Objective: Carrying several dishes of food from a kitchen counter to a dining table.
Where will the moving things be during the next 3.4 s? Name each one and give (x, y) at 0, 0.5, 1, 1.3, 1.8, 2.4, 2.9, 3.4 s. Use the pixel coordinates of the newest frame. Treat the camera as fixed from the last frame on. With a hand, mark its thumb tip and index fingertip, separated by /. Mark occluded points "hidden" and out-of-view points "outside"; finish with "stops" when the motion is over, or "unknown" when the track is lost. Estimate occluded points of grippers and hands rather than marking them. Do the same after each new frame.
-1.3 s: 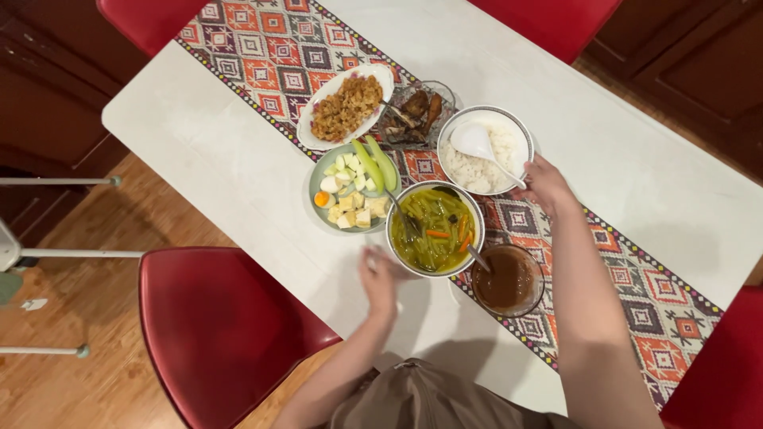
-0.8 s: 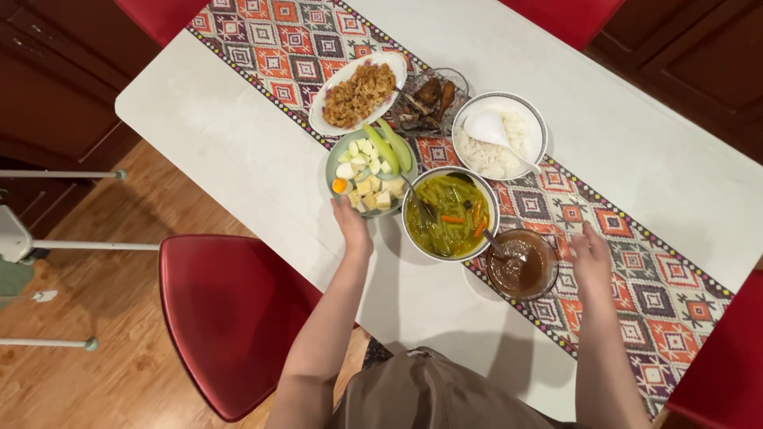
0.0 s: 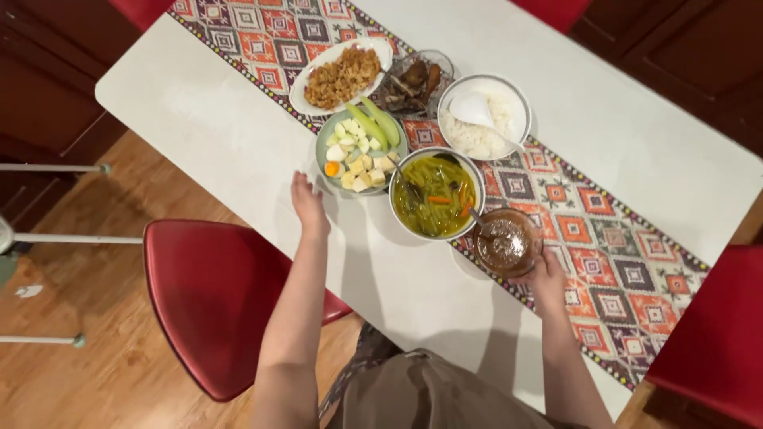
glass bowl of brown sauce with spoon: (507, 243) (517, 234) (515, 204) (513, 196) (507, 185) stops
left hand: (299, 172)/(297, 166) (279, 100)/(283, 101) (291, 101)/(295, 100) (293, 99)/(295, 98) (292, 100)/(293, 97) stops
right hand: (537, 253)/(532, 241) (541, 250)/(537, 240) (538, 213)/(534, 209) (537, 206)/(531, 203) (535, 201)/(531, 192) (527, 202)/(526, 191) (532, 202)/(538, 190) (535, 203)/(535, 189)

